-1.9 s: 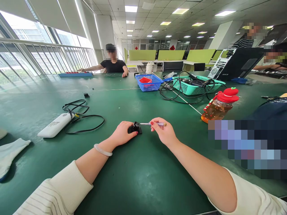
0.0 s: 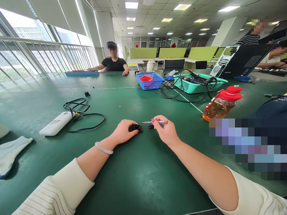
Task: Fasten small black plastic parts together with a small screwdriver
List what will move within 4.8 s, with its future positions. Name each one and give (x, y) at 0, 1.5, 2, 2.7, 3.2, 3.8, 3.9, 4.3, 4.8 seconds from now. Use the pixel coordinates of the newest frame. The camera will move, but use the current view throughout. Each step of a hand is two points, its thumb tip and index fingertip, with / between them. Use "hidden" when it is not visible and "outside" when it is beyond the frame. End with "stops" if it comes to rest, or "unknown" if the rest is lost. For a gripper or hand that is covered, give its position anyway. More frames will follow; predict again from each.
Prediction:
small silver screwdriver: (156, 122) (153, 126) (151, 128) (148, 128) (152, 123) (164, 117) (164, 116) (156, 121) (161, 116)
black plastic block part: (136, 128) (137, 129) (138, 129) (137, 131) (139, 130) (139, 130) (139, 130) (139, 130) (143, 132)
small black plastic insert: (151, 127) (151, 127) (151, 127) (151, 127) (151, 127) (151, 127) (151, 127) (145, 130) (146, 131)
left hand: (138, 131)/(138, 126) (139, 134)/(140, 125) (140, 136)/(140, 126) (142, 137)/(142, 128) (141, 134)/(142, 127) (131, 124)/(134, 120) (132, 125)/(134, 122) (141, 131)/(143, 123) (147, 135)/(148, 125)
right hand: (152, 120)/(153, 124) (150, 125)/(151, 128) (148, 128)/(148, 127) (148, 129)/(145, 121) (151, 124)/(150, 118) (166, 113)/(167, 107) (164, 114)/(165, 108) (155, 120)/(155, 114) (161, 115)/(162, 110)

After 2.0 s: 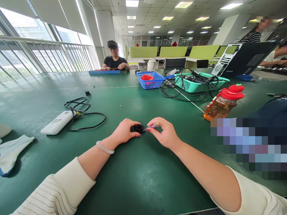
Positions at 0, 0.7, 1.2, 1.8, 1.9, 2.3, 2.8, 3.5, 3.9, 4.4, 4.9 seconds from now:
small silver screwdriver: (152, 127) (149, 127) (153, 123) (165, 116) (165, 116) (156, 120) (162, 115) (162, 115) (161, 117) stops
black plastic block part: (138, 128) (138, 130) (139, 129) (140, 129) (140, 129) (140, 129) (143, 131) (99, 148) (68, 154) (63, 156) (56, 160)
small black plastic insert: (153, 126) (153, 126) (153, 126) (153, 126) (153, 126) (146, 130) (147, 130) hidden hidden hidden hidden
left hand: (140, 135)/(141, 125) (142, 136)/(143, 127) (142, 134)/(143, 126) (131, 124)/(135, 120) (132, 125)/(135, 121) (141, 131)/(143, 122) (148, 134)/(149, 124) (99, 150)/(104, 143) (71, 156)/(74, 147) (69, 156)/(70, 148) (56, 158)/(61, 149)
right hand: (148, 127)/(149, 127) (148, 129)/(146, 120) (152, 123)/(151, 117) (166, 112)/(168, 106) (165, 113)/(166, 107) (155, 119)/(155, 113) (162, 114)/(163, 109) (163, 114)/(163, 109) (160, 116)/(160, 111) stops

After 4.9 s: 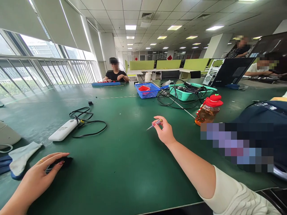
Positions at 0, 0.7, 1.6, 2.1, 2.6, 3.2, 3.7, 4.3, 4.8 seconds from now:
flat black plastic cover: hidden hidden hidden hidden (46, 165) (54, 167) hidden hidden hidden
left hand: (64, 161)/(68, 154) (64, 162)/(69, 153) (55, 158)/(64, 156) unknown

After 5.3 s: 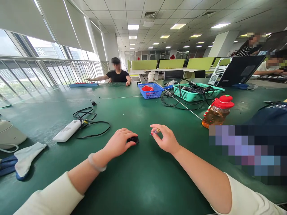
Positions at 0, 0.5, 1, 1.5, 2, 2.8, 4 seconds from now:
small silver screwdriver: (155, 132) (145, 144) (154, 135) (154, 135) (154, 136) stops
black plastic block part: (133, 140) (141, 135) stops
left hand: (136, 143)/(138, 137) (142, 135)/(145, 131) (143, 134)/(143, 135) (144, 135)/(143, 136) stops
right hand: (154, 132)/(149, 127) (147, 140)/(141, 141) (146, 136)/(144, 134) (146, 136)/(145, 137) (147, 137)/(145, 139) stops

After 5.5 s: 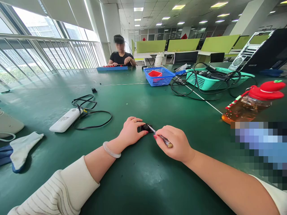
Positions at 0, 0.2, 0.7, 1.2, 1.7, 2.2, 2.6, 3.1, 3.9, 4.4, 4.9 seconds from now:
small silver screwdriver: (161, 137) (158, 142) (158, 144) (158, 144) (160, 141) (160, 140) (162, 138) (160, 138) (161, 144) (159, 145) (158, 145)
right hand: (157, 135)/(158, 140) (151, 142)/(156, 145) (152, 145)/(156, 148) (150, 145)/(155, 147) (152, 141)/(155, 144) (153, 140)/(155, 143) (155, 137)/(156, 141) (154, 137)/(155, 141) (153, 142)/(158, 147) stops

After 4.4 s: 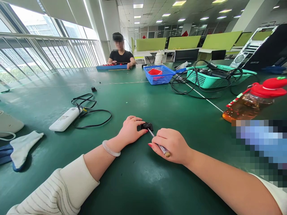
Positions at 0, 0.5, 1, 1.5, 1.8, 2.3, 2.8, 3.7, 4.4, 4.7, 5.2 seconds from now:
small silver screwdriver: (159, 143) (158, 143) (158, 143) (160, 142) (165, 133) (169, 123) (168, 121) (167, 120) (167, 118) stops
right hand: (151, 142)/(157, 147) (151, 141)/(156, 146) (151, 141)/(156, 146) (152, 140)/(156, 145) (159, 130)/(160, 140) (164, 117)/(165, 125) (164, 116)/(169, 120) (165, 116)/(168, 119) (165, 115)/(170, 113) (167, 114)/(175, 104) (172, 111)/(172, 106)

